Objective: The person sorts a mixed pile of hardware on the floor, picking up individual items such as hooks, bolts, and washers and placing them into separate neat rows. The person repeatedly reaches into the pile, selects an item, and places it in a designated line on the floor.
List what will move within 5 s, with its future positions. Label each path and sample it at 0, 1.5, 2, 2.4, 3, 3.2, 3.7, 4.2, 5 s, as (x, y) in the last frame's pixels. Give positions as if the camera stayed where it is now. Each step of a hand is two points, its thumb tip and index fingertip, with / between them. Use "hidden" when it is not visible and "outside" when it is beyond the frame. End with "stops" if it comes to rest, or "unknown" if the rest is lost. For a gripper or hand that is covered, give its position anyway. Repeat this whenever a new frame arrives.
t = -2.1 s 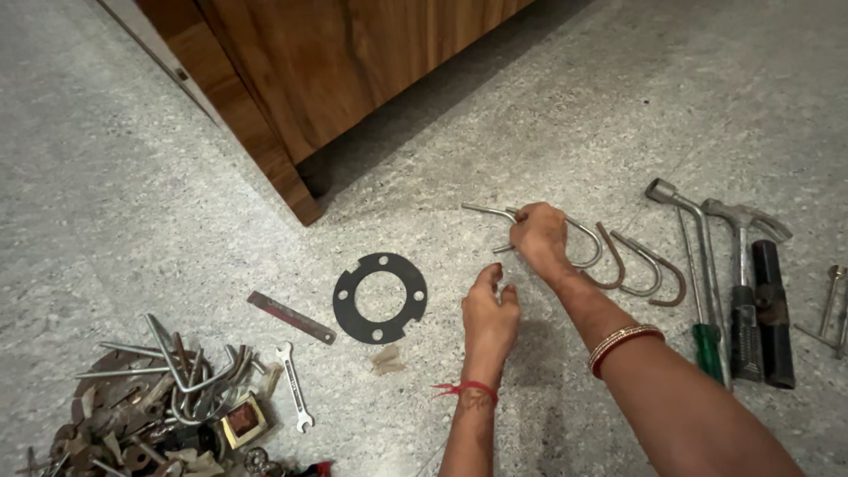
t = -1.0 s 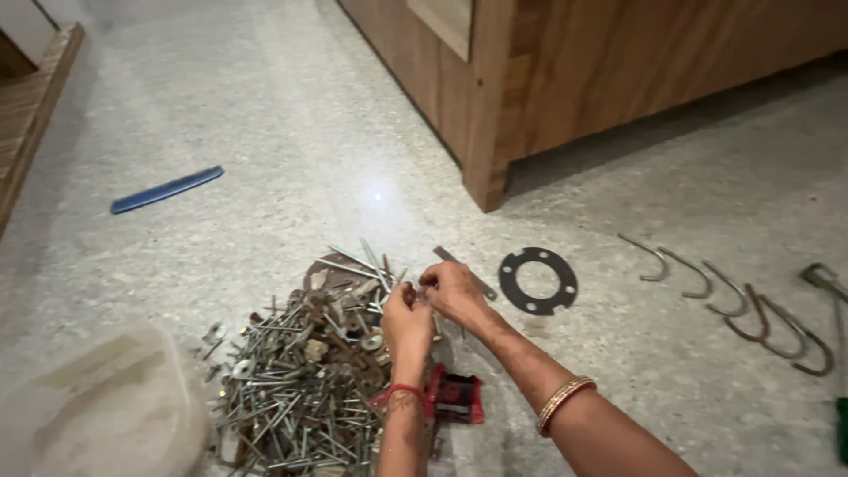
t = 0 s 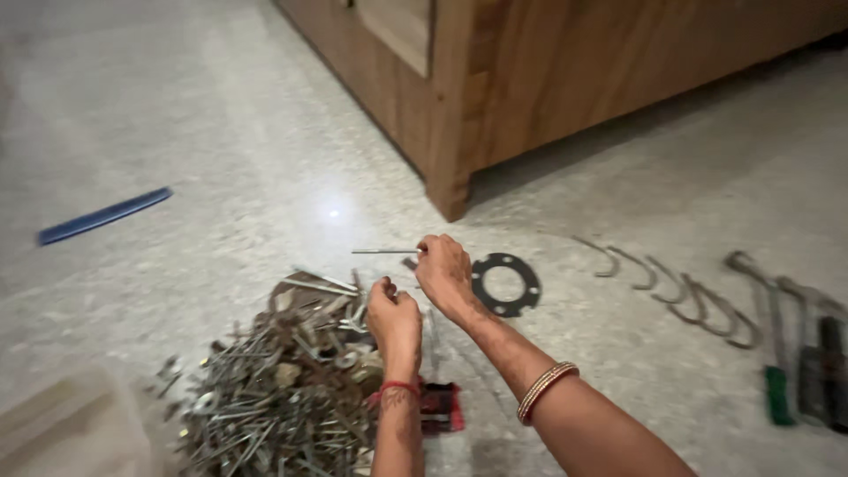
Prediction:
square-bend steel hook bolt: (404, 252) outside outside outside outside outside stops
square-bend steel hook bolt: (329, 282) hidden hidden hidden hidden hidden hidden hidden (349, 285)
left hand: (401, 291)/(385, 278) outside outside outside outside outside outside (556, 225)/(554, 213) (332, 282)/(328, 272)
right hand: (424, 253)/(422, 248) outside outside outside outside outside outside (585, 217)/(578, 212) (365, 278)/(357, 274)

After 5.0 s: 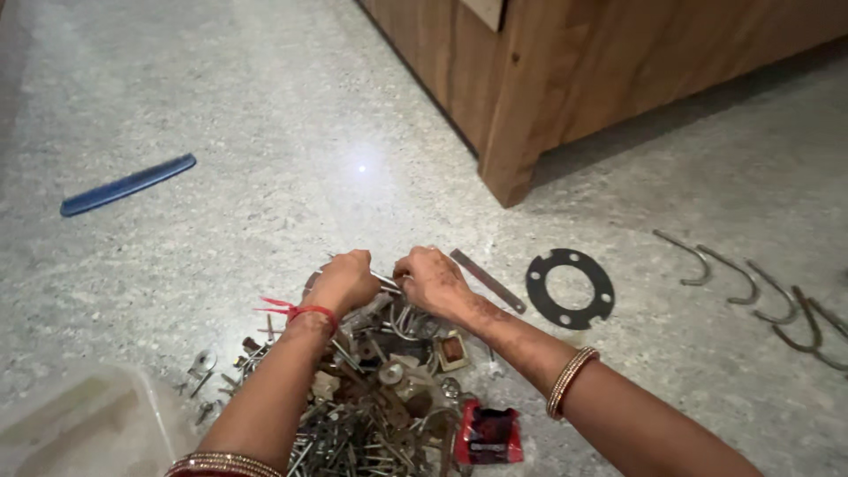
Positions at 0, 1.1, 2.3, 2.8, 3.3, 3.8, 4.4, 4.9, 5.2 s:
square-bend steel hook bolt: (384, 280) (396, 246) outside outside outside outside outside outside outside
left hand: (368, 283)/(363, 270) (382, 270)/(367, 247) outside outside outside outside outside outside outside
right hand: (404, 282)/(396, 275) (420, 260)/(425, 253) outside outside outside outside outside outside outside

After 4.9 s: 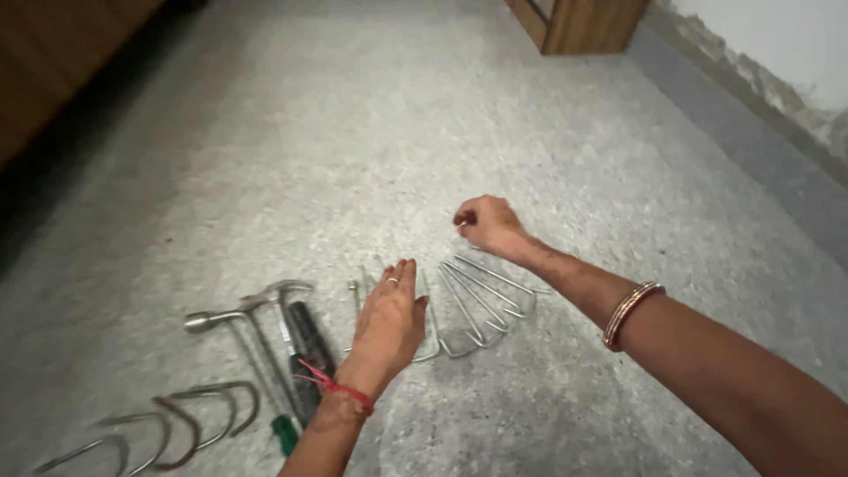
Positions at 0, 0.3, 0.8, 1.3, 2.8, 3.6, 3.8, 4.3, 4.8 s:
square-bend steel hook bolt: (543, 253) (524, 251) stops
curved steel J-hook: hidden hidden hidden hidden outside outside outside outside (45, 444)
left hand: (421, 298)/(408, 261) (301, 325)/(279, 278) outside outside outside outside outside outside outside
right hand: (460, 229)/(458, 221) (314, 266)/(310, 256) outside outside outside outside outside (51, 414)/(65, 412) (65, 454)/(60, 441)

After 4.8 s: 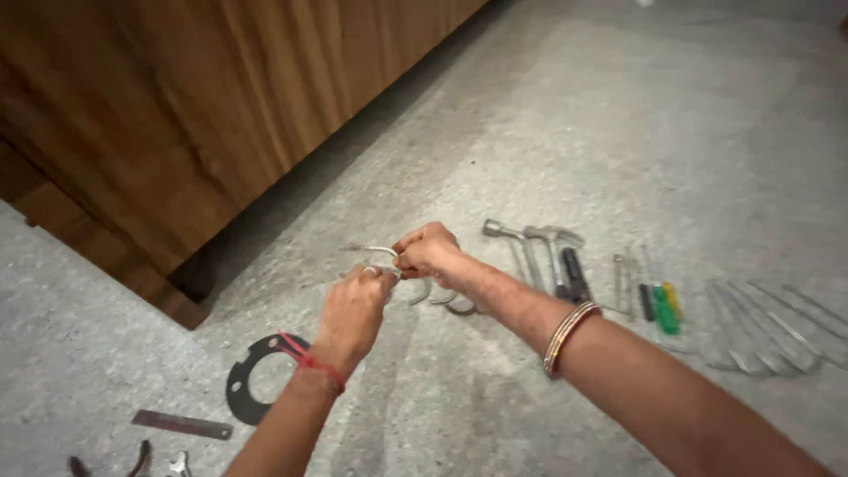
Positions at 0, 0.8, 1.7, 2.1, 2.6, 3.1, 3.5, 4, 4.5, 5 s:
curved steel J-hook: (387, 250) (354, 273) (359, 280) stops
square-bend steel hook bolt: outside outside outside outside (86, 471) outside (75, 435) (138, 298) (434, 190) (786, 165)
left hand: (381, 291)/(391, 284) (361, 327)/(363, 295) (166, 420)/(181, 402) outside outside outside (22, 466)/(44, 455) (87, 326)/(108, 314) (344, 213)/(359, 208) (639, 177)/(642, 175)
right hand: (396, 261)/(394, 253) (367, 270)/(363, 269) (194, 373)/(194, 368) outside outside/(133, 454) outside/(52, 476) (59, 441)/(69, 437) (198, 318)/(209, 311) (469, 209)/(461, 183) (745, 186)/(734, 176)

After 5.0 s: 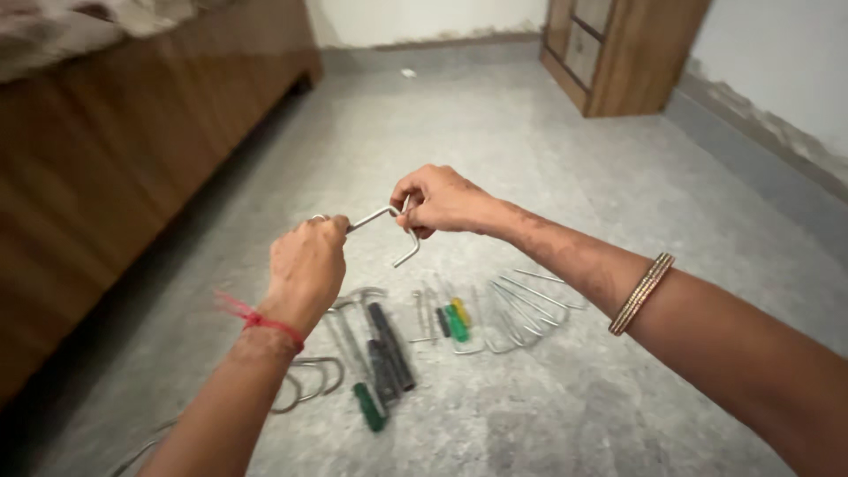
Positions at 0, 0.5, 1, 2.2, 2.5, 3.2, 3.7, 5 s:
square-bend steel hook bolt: (379, 213) (540, 210) (606, 258) (603, 246) (602, 241) hidden hidden hidden
left hand: (336, 238)/(342, 234) (489, 243)/(493, 228) (551, 272)/(557, 253) (500, 253)/(507, 239) (434, 252)/(433, 235) outside outside outside
right hand: (399, 220)/(396, 214) (569, 226)/(567, 224) (632, 272)/(633, 273) (556, 236)/(560, 232) (461, 217)/(459, 215) (89, 444)/(93, 428) outside outside

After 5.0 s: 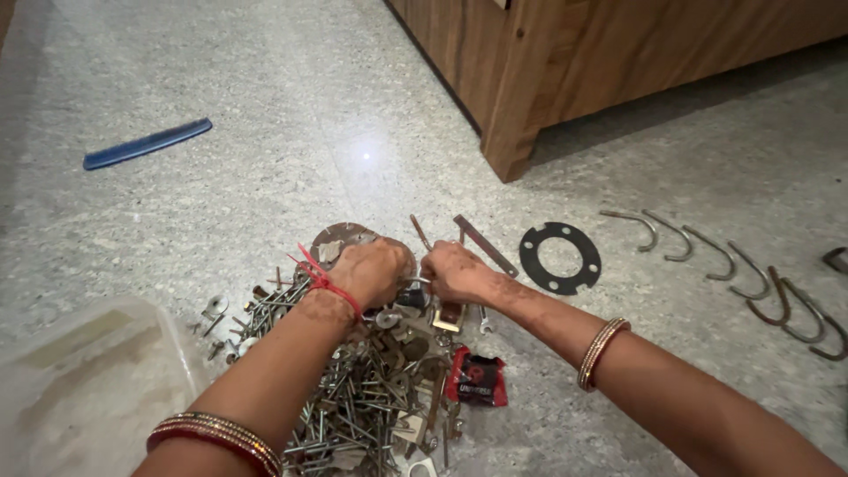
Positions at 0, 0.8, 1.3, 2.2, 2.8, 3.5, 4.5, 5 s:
curved steel J-hook: (417, 280) (624, 183) (748, 159) (656, 206) (701, 223) (706, 229) (692, 237) (692, 237)
left hand: (384, 277)/(391, 274) (575, 208)/(576, 207) (738, 204)/(728, 192) (618, 248)/(622, 242) (663, 256)/(667, 251) (653, 259)/(656, 251) (403, 264)/(411, 242) (407, 262)/(401, 257)
right hand: (430, 286)/(430, 279) (595, 187)/(601, 170) (718, 174)/(713, 181) (658, 224)/(658, 227) (705, 236)/(702, 235) (715, 238)/(711, 235) (440, 253)/(436, 248) (425, 271)/(407, 257)

